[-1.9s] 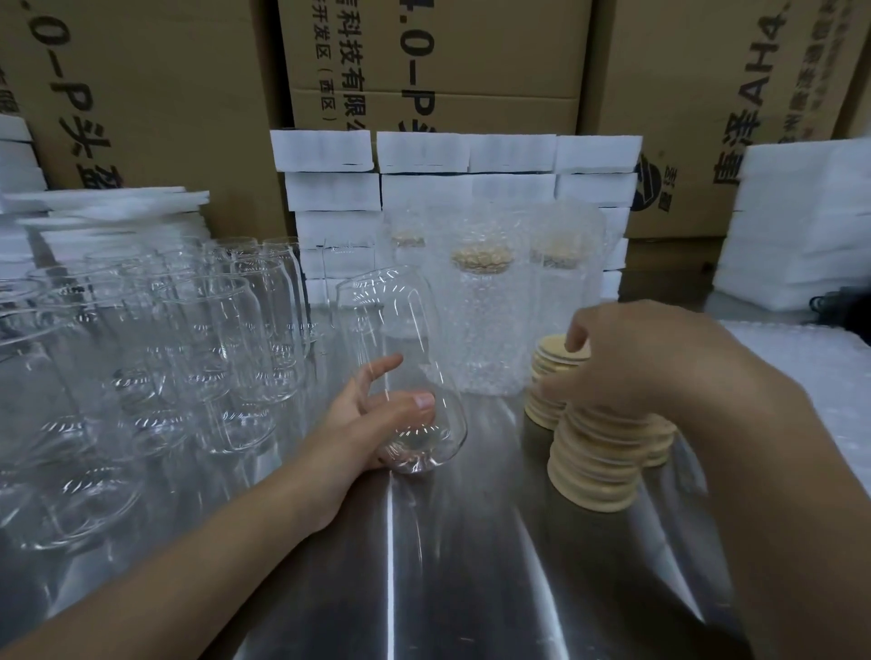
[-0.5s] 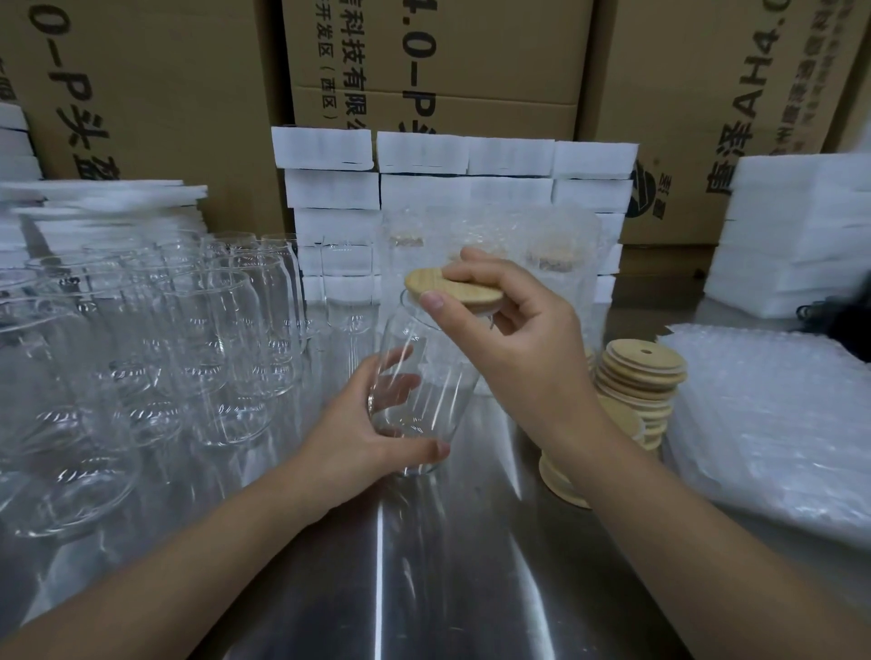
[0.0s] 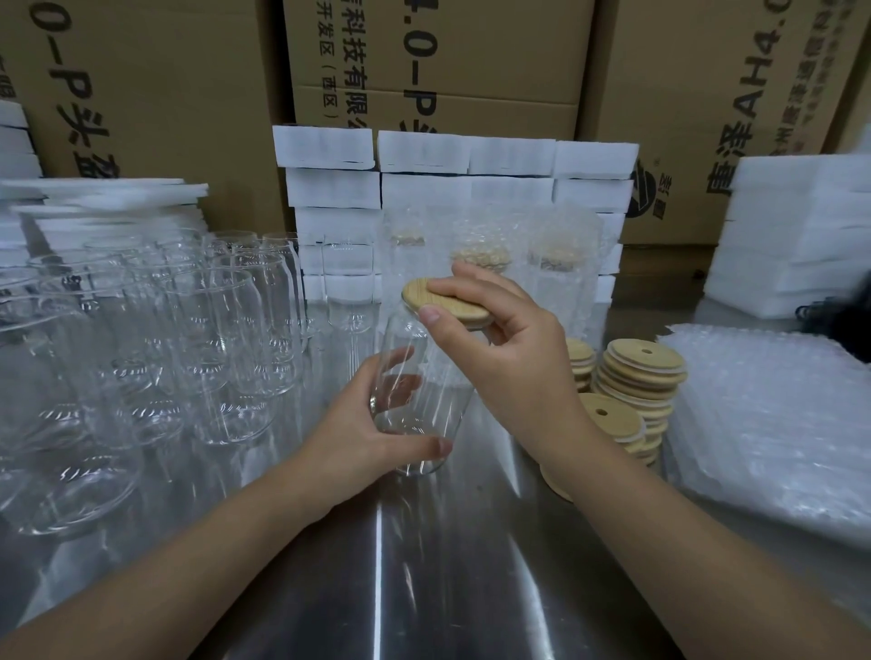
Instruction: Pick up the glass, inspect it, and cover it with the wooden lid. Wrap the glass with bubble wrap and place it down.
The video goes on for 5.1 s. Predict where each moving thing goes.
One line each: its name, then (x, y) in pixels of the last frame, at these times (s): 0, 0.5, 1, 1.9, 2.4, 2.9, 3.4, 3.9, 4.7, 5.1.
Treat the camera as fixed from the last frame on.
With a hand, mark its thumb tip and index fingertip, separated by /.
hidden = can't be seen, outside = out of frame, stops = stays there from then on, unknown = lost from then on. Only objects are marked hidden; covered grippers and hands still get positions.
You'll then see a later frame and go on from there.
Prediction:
clear can-shaped glass: (426, 385) (426, 384) (423, 383) (428, 377) (357, 321) (354, 319) (346, 323) (359, 331) (385, 354) (410, 364)
round wooden lid: (446, 302) (448, 303) (441, 300) (444, 293) (343, 226) (342, 223) (326, 227) (327, 236) (379, 264) (419, 287)
bubble wrap pouch: (773, 408) (773, 408) (773, 408) (756, 389) (483, 396) (447, 370) (457, 368) (464, 370) (457, 362) (448, 381)
left hand: (449, 456)/(419, 347) (446, 453)/(417, 346) (448, 447)/(416, 349) (455, 432)/(412, 340) (430, 369)/(346, 296) (421, 364)/(332, 290) (408, 365)/(329, 295) (415, 375)/(347, 304) (434, 394)/(364, 321) (433, 416)/(375, 322)
right hand: (415, 313)/(420, 284) (421, 313)/(426, 280) (422, 296)/(417, 272) (733, 311)/(741, 320) (436, 383)/(431, 393) (414, 454)/(424, 443) (410, 436)/(415, 452) (429, 423)/(434, 420) (415, 425)/(416, 351) (410, 388)/(418, 349)

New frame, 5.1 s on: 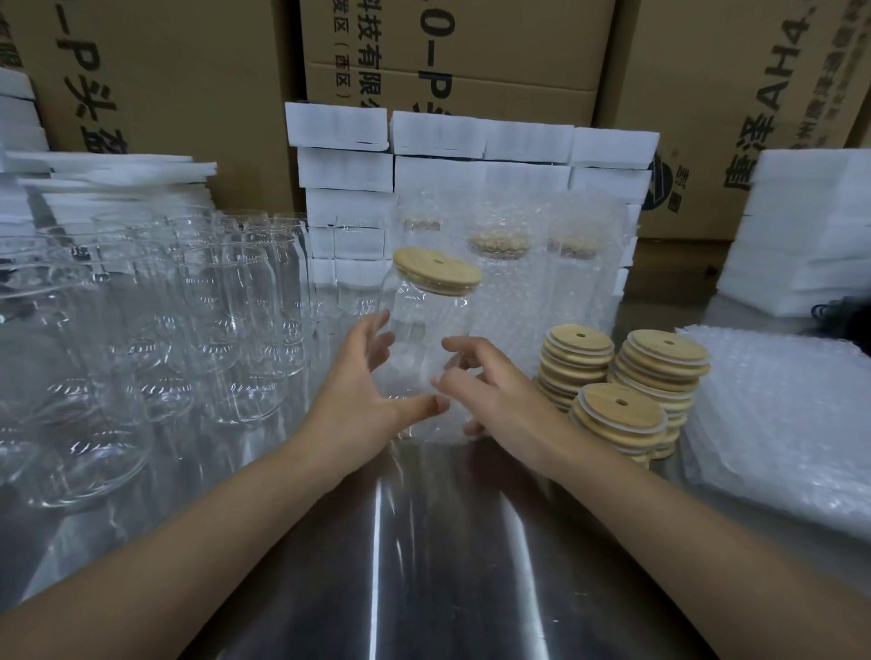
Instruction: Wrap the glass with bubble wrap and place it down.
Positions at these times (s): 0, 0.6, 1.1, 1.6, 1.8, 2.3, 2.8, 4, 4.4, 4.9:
clear can-shaped glass: (426, 348) (463, 342) (468, 341) (438, 344) (417, 343) (469, 315) (454, 344) (462, 353) stops
round wooden lid: (437, 269) (495, 267) (496, 265) (451, 269) (415, 273) (483, 235) (460, 261) (488, 273) (484, 272) (490, 277)
bubble wrap pouch: (470, 365) (472, 380) (482, 389) (478, 411) (463, 411) (479, 417) (456, 416) (462, 326) stops
left hand: (448, 402)/(390, 304) (458, 407)/(383, 321) (462, 409)/(404, 304) (483, 424)/(401, 281) (461, 399)/(403, 292) (454, 380)/(382, 269) (473, 428)/(447, 348) (490, 420)/(424, 303) (490, 432)/(442, 333) (484, 432)/(421, 313)
right hand: (427, 372)/(433, 334) (432, 357)/(473, 308) (434, 357)/(479, 310) (422, 366)/(446, 294) (417, 378)/(431, 288) (406, 380)/(498, 265) (411, 383)/(479, 269) (429, 358)/(501, 272) (437, 329)/(486, 272) (458, 322)/(516, 254)

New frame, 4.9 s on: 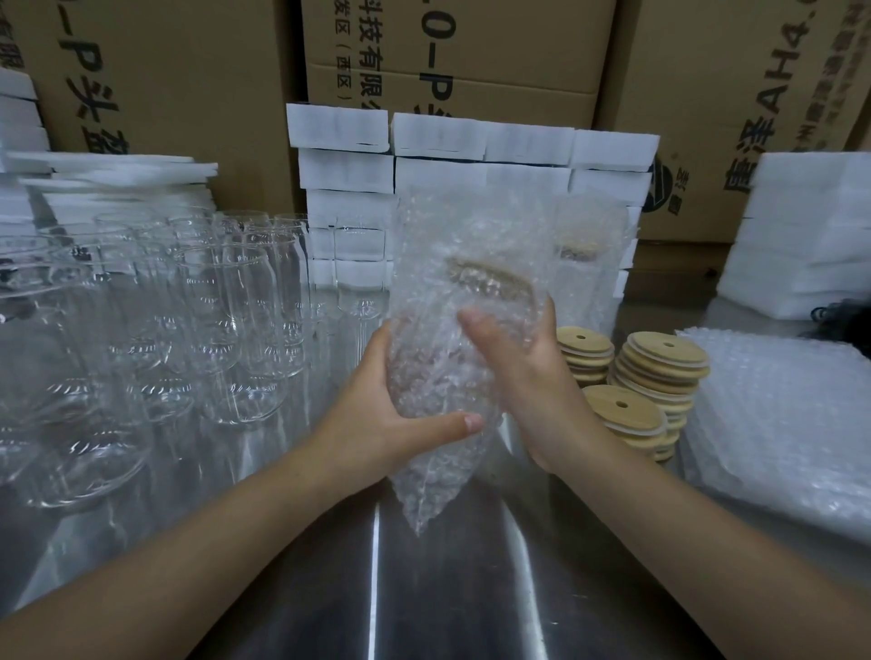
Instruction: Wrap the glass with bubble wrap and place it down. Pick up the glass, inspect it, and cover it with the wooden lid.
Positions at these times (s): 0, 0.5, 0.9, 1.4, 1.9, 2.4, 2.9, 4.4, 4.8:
clear can-shaped glass: (460, 357) (468, 231) (395, 272) (425, 290) stops
round wooden lid: (490, 279) (499, 145) (391, 202) (412, 220) (430, 235) stops
bubble wrap pouch: (460, 333) (451, 208) (396, 261) (420, 272) stops
clear can-shaped glass: (361, 274) (361, 274) (361, 274) (361, 274) (357, 268) (355, 209) (441, 314) (436, 373) (436, 374)
left hand: (484, 434)/(421, 314) (471, 465)/(465, 397) (430, 428)/(415, 373) (439, 420)/(428, 370) (442, 417)/(438, 375) (432, 408)/(427, 369) (423, 395)/(369, 313) (433, 434)/(395, 333) (436, 437)/(394, 325)
right hand: (458, 323)/(517, 256) (415, 218)/(516, 139) (357, 231)/(411, 194) (425, 246)/(378, 181) (359, 255)/(361, 218) (359, 214)/(358, 195) (433, 345)/(447, 330) (408, 330)/(464, 316) (466, 295)/(466, 316)

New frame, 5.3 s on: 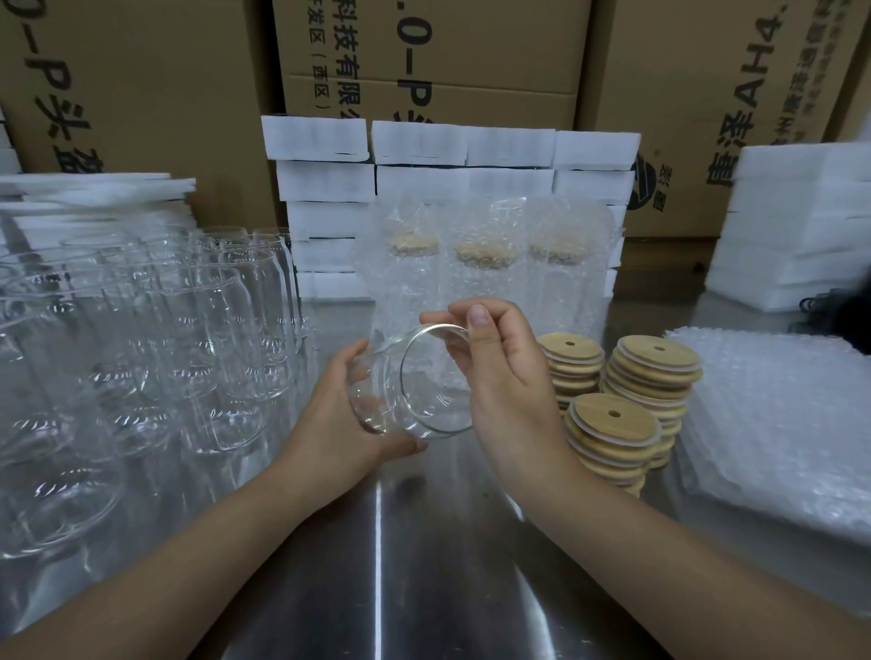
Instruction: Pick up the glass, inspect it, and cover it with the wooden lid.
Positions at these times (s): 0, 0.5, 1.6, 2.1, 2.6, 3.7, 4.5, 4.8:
clear can-shaped glass: (415, 384) (407, 360) (411, 360) (428, 365) (390, 357) (417, 375) stops
left hand: (428, 459)/(379, 341) (435, 434)/(377, 337) (441, 423)/(402, 351) (447, 440)/(389, 337) (409, 381)/(423, 379) (360, 323)/(458, 364) (370, 329)/(462, 375) (370, 330)/(460, 382)
right hand: (468, 308)/(443, 314) (460, 317)/(428, 304) (360, 399)/(420, 298) (426, 332)/(460, 300) (438, 339)/(415, 301) (369, 397)/(412, 304) (403, 359)/(410, 311) (413, 351)/(412, 309)

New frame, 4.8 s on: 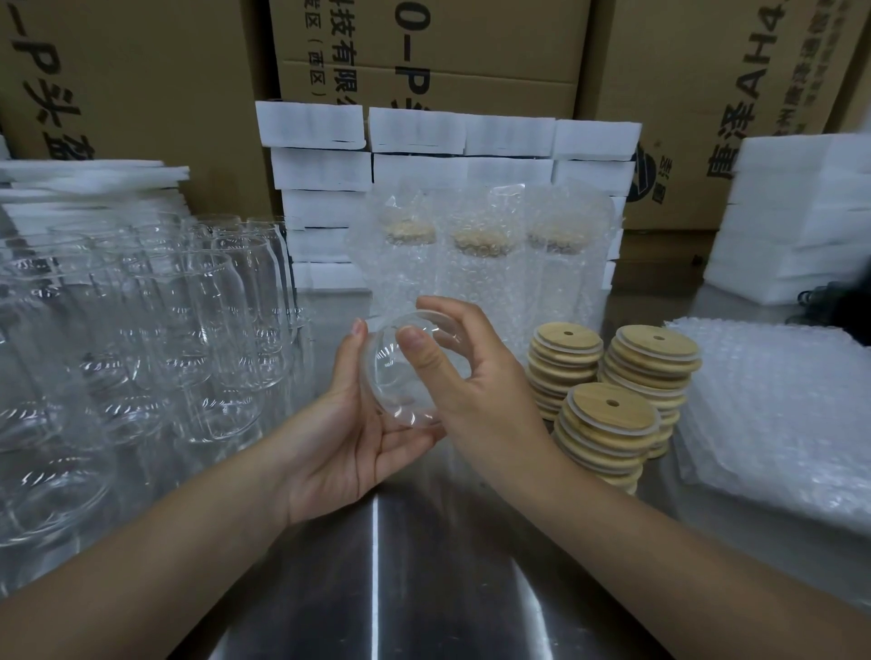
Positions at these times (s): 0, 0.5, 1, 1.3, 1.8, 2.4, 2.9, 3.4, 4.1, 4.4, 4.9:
clear can-shaped glass: (416, 366) (413, 370) (443, 345) (451, 352) (458, 334) (473, 322) (482, 333) (461, 345) (455, 334) stops
left hand: (365, 317)/(457, 370) (357, 324)/(456, 388) (410, 337)/(419, 308) (471, 457)/(415, 317) (460, 431)/(443, 350) (436, 389)/(448, 376) (460, 374)/(471, 391) (468, 429)/(445, 390) (436, 387)/(465, 408) (426, 368)/(473, 410) (421, 370)/(465, 402)
right hand: (409, 337)/(408, 296) (444, 315)/(411, 304) (408, 327)/(466, 260) (419, 329)/(495, 252) (440, 306)/(509, 252) (470, 296)/(510, 267) (463, 295)/(537, 274) (424, 326)/(521, 266) (438, 307)/(479, 275) (449, 305)/(460, 290) (459, 308)/(452, 292)

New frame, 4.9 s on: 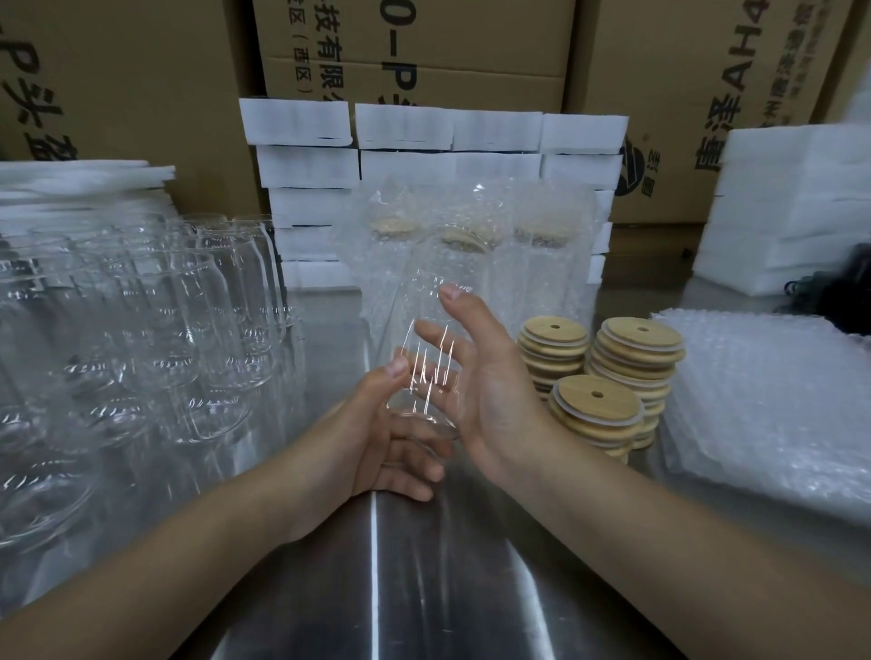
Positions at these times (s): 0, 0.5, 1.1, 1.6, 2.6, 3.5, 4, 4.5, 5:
clear can-shaped glass: (434, 331) (436, 333) (440, 320) (434, 330) (428, 342) (378, 336) (401, 354) (414, 360) (440, 379)
round wooden lid: (641, 333) (641, 333) (641, 333) (641, 333) (641, 333) (641, 333) (628, 330) (522, 234) (528, 240)
left hand: (405, 366)/(451, 397) (447, 420)/(423, 350) (452, 435)/(429, 366) (444, 429)/(442, 386) (399, 386)/(465, 431) (387, 378)/(408, 341) (418, 405)/(419, 355) (432, 425)/(411, 343) (450, 458)/(432, 358)
right hand: (441, 303)/(438, 288) (410, 307)/(471, 280) (402, 316)/(488, 262) (396, 319)/(475, 264) (430, 299)/(433, 290) (450, 277)/(481, 251) (586, 333)/(615, 312) (504, 204)/(516, 214) (495, 219)/(545, 251)

